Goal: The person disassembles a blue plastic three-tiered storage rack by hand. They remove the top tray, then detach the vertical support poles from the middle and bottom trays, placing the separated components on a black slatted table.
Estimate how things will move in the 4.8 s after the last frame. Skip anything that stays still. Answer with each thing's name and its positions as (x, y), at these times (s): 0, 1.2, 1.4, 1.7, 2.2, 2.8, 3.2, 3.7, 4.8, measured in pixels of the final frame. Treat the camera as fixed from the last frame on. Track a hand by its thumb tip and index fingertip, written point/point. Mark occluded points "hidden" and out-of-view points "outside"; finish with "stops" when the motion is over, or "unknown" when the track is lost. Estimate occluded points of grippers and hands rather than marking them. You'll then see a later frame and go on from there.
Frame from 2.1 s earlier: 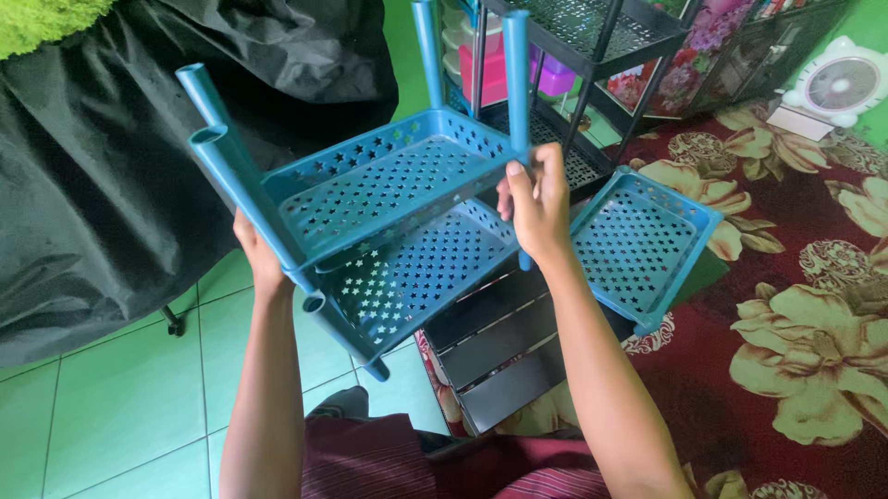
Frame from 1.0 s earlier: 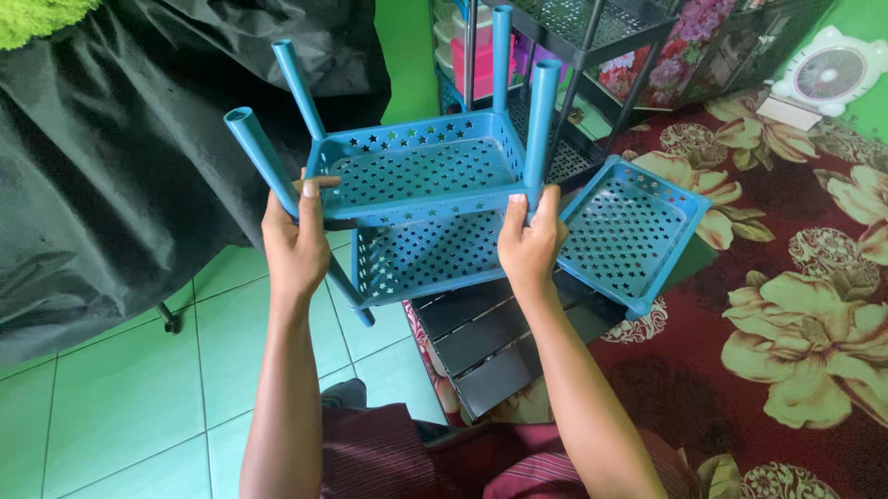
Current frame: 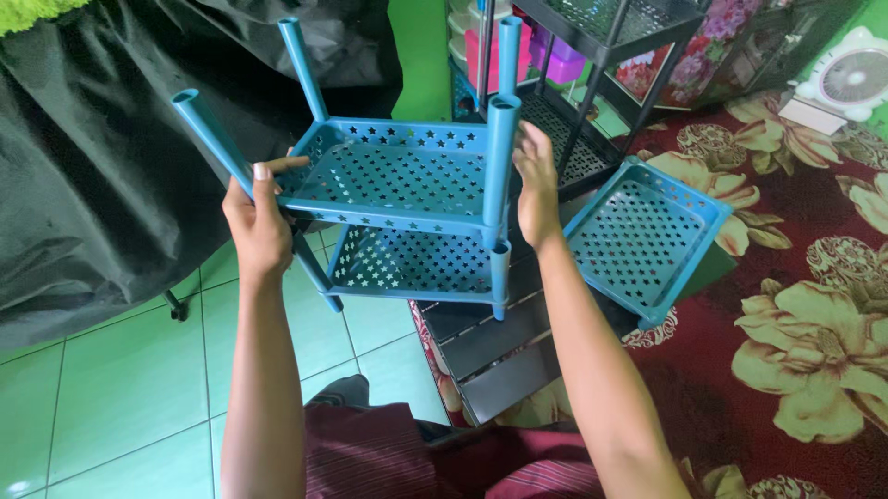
blue perforated tray with four poles: (398, 176) (412, 172) (408, 154) (350, 102) (388, 139) (429, 162) (435, 173) stops
blue perforated tray with poles and feet: (416, 262) (438, 274) (441, 270) (449, 273) (459, 284) (456, 285) (458, 287) (458, 286) (458, 268)
blue plastic support pole: (312, 266) (329, 304) (331, 306) (338, 312) (346, 328) (344, 332) (347, 331) (350, 328) (350, 297)
faded blue plastic support pole: hidden hidden hidden (355, 203) (360, 214) (360, 215) (362, 218) (362, 216) (366, 188)
left hand: (259, 165)/(273, 188) (273, 161)/(297, 153) (257, 155)/(286, 142) (215, 143)/(229, 125) (297, 144)/(302, 133) (360, 167)/(365, 162) (372, 207)/(370, 188) (348, 268)/(375, 271) (367, 264)/(377, 250)
right hand: (522, 152)/(518, 132) (535, 150)/(528, 132) (538, 148)/(524, 155) (542, 153)/(529, 158) (553, 165)/(537, 169) (552, 169)/(535, 172) (552, 168)/(535, 170) (557, 164)/(539, 166) (559, 253)/(548, 245)

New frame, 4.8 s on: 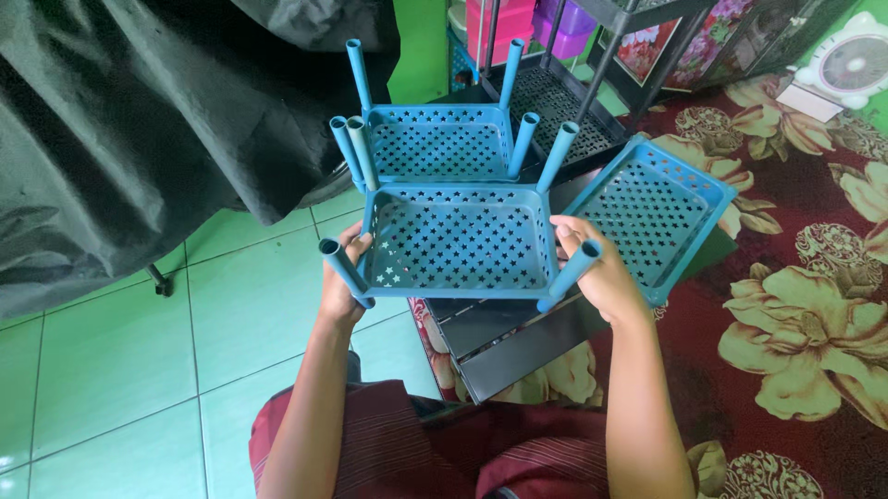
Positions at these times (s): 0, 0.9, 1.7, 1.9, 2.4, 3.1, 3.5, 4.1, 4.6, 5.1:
blue perforated tray with poles and feet: (458, 243) (477, 229) (495, 229) (509, 230) (508, 217) (510, 220) (504, 223) (496, 229) (487, 234) (458, 235)
blue perforated tray without poles: (648, 218) (648, 218) (648, 218) (655, 208) (668, 207) (668, 214) (666, 206) (648, 214) stops
blue plastic support pole: (346, 270) (377, 266) (396, 265) (416, 280) (418, 255) (438, 258) (426, 260) (415, 269) (402, 275) (368, 277)
faded blue plastic support pole: (364, 155) (379, 152) (397, 150) (409, 158) (414, 142) (418, 152) (409, 153) (398, 158) (384, 162) (352, 167)
left hand: (363, 237)/(373, 223) (370, 240)/(381, 241) (361, 249)/(386, 233) (391, 285)/(388, 235) (407, 251)/(404, 240) (439, 275)/(413, 247) (442, 283)/(404, 249) (445, 285)/(391, 249) (433, 296)/(383, 247) (429, 284)/(382, 242)
right hand: (563, 229)/(551, 221) (610, 218)/(592, 223) (619, 227)/(621, 220) (610, 241)/(611, 232) (596, 241)/(602, 235) (596, 231)/(585, 217) (606, 206)/(593, 198) (651, 224)/(636, 215) (625, 230)/(627, 223) (609, 247)/(624, 223)

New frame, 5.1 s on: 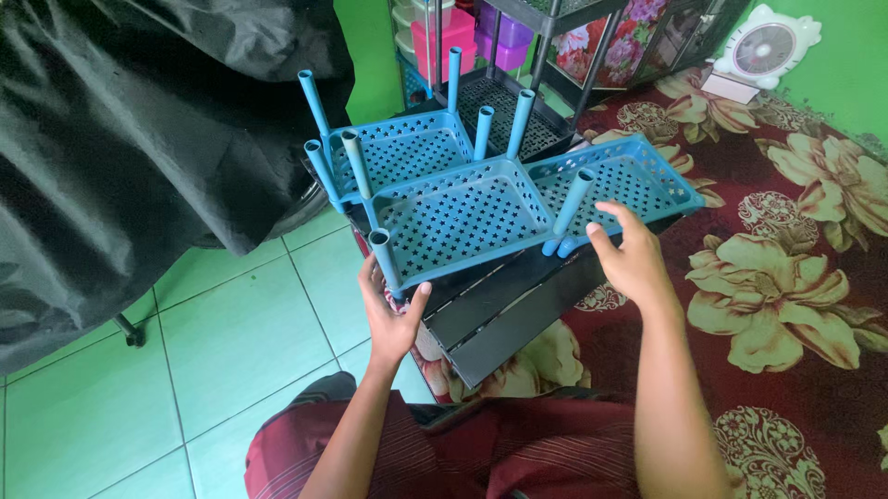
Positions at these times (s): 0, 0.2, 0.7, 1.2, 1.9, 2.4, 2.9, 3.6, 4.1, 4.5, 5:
blue perforated tray with poles and feet: (459, 220) (469, 220) (469, 220) (469, 220) (469, 220) (469, 220) (489, 155) (498, 173) (496, 181) (471, 173) (457, 150)
blue plastic support pole: (387, 262) (403, 261) (403, 261) (403, 261) (403, 261) (403, 261) (416, 201) (426, 222) (435, 216) (374, 205) (375, 144)
faded blue plastic support pole: (357, 165) (370, 165) (370, 165) (370, 165) (370, 165) (370, 165) (388, 107) (391, 128) (385, 123) (338, 108) (300, 63)
left hand: (427, 285)/(375, 251) (429, 283)/(377, 251) (343, 263)/(344, 243) (386, 307)/(383, 299) (391, 204)/(390, 199) (424, 207)/(421, 204) (387, 187)/(394, 190) (376, 205)/(370, 203) (375, 210)/(355, 194) (320, 205)/(313, 200) (258, 191)/(262, 186)
right hand: (591, 225)/(601, 202) (587, 232)/(598, 206) (577, 210)/(579, 192) (548, 216)/(552, 194) (540, 172)/(542, 161) (547, 167)/(546, 156) (548, 165)/(542, 164) (547, 161)/(548, 177) (539, 171)/(537, 170) (549, 157)/(526, 178) (522, 183)/(500, 175)

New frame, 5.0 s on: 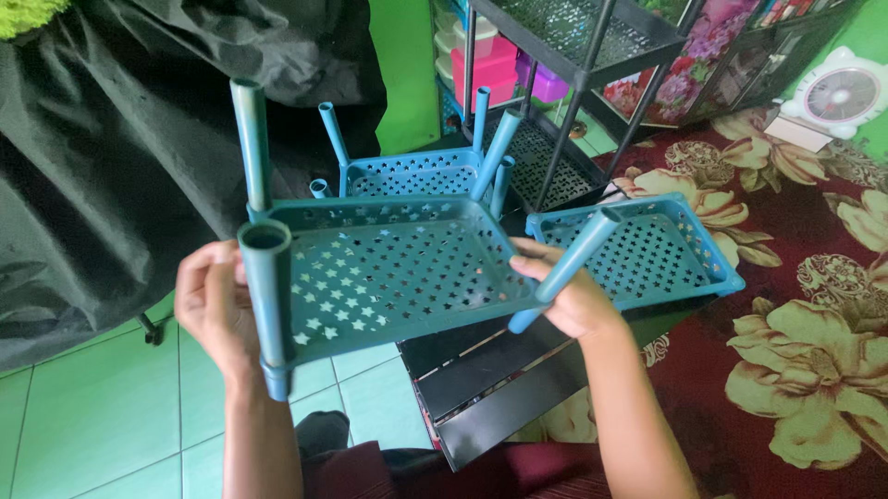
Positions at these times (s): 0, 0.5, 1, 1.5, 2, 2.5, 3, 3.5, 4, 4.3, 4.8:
blue perforated tray with poles and feet: (400, 274) (326, 250) (320, 209) (331, 199) (411, 236) (402, 226) (385, 247) (385, 230) (380, 226) (382, 230) (385, 233)
blue plastic support pole: (271, 294) (216, 185) (306, 51) (379, 168) (514, 236) (495, 220) (379, 325) (433, 264) (408, 268) (398, 287) (414, 287)
faded blue plastic support pole: (254, 146) (200, 63) (249, 14) (322, 26) (481, 102) (465, 96) stops
left hand: (223, 256)/(228, 250) (353, 332)/(310, 275) (438, 294)/(376, 250) (419, 314)/(375, 269) (443, 344)/(397, 278) (446, 331)/(399, 267) (393, 286)/(319, 224) (434, 237)/(424, 186) (437, 241)/(419, 197) (437, 241)/(420, 198) (440, 242)/(427, 197)
right hand: (518, 259)/(499, 243) (457, 258)/(429, 250) (427, 268)/(397, 257) (521, 230)/(475, 251) (559, 223)/(527, 235) (618, 201)/(580, 183) (533, 193)/(526, 194) (474, 168)/(538, 219) (491, 165)/(525, 213) (487, 185)/(507, 208) (518, 179)/(527, 224)

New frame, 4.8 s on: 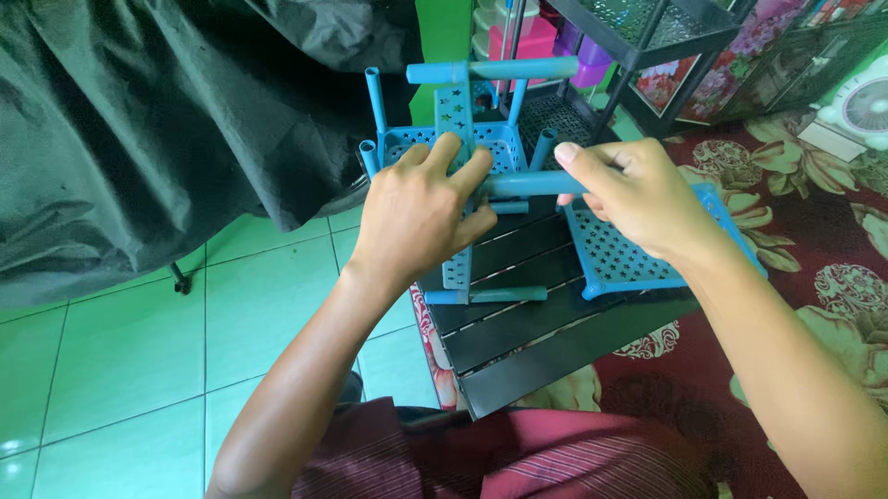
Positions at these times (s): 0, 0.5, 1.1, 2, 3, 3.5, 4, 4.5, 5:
blue perforated tray with poles and feet: (457, 180) (458, 181) (465, 180) (475, 184) (478, 184) (478, 185) (479, 185) (479, 182) (486, 184)
blue plastic support pole: (548, 183) (557, 180) (560, 179) (577, 182) (588, 182) (589, 188) (590, 190) (588, 178) (666, 219)
left hand: (486, 207)/(482, 161) (489, 208)/(483, 164) (497, 206)/(493, 139) (494, 210)/(496, 141) (497, 214)/(502, 142) (498, 216)/(501, 139) (497, 213)/(503, 139) (500, 212)/(504, 136) (504, 210)/(510, 139)
right hand: (568, 153)/(569, 200) (564, 170)/(564, 180) (590, 152)/(578, 177) (596, 167)/(589, 179) (604, 166)/(591, 171) (601, 159)/(582, 172) (598, 152)/(582, 175) (598, 169)/(590, 160) (675, 230)/(686, 231)

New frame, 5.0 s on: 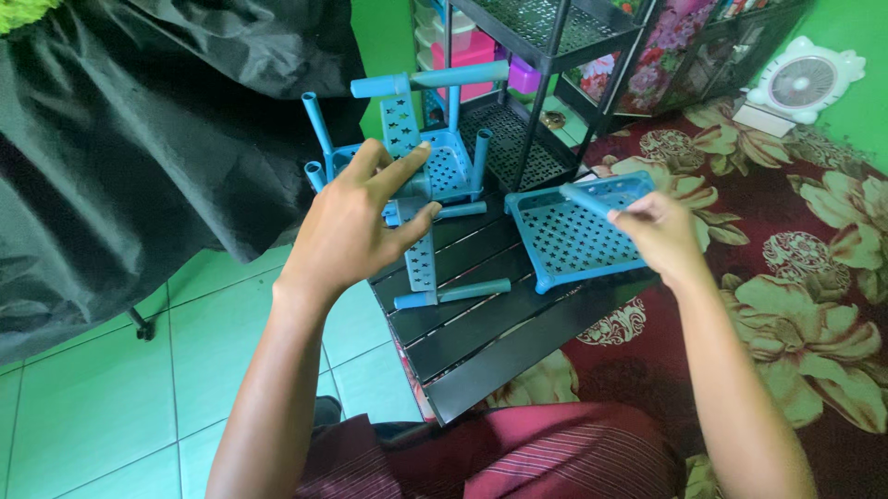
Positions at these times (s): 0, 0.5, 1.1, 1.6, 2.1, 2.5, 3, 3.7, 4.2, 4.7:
blue perforated tray with poles and feet: (411, 190) (410, 193) (396, 191) (399, 200) stops
blue plastic support pole: (597, 205) (573, 236) (553, 231) stops
faded blue plastic support pole: (459, 75) (459, 75) (459, 75) (456, 79) (452, 88) (441, 89) (453, 86) stops
left hand: (432, 212)/(427, 145) (432, 218)/(425, 150) (378, 111)/(392, 104) (402, 82)/(393, 75) (397, 79)/(399, 90) (393, 80)/(394, 91) (397, 80)/(396, 89) stops
right hand: (612, 214)/(622, 215) (586, 227)/(593, 226) (512, 110)/(523, 96) (479, 58)/(481, 75) (454, 47)/(485, 97) (460, 54)/(482, 93) (483, 34)/(484, 100) (470, 74)/(469, 81) (485, 65)/(482, 76) (486, 69)/(488, 80)

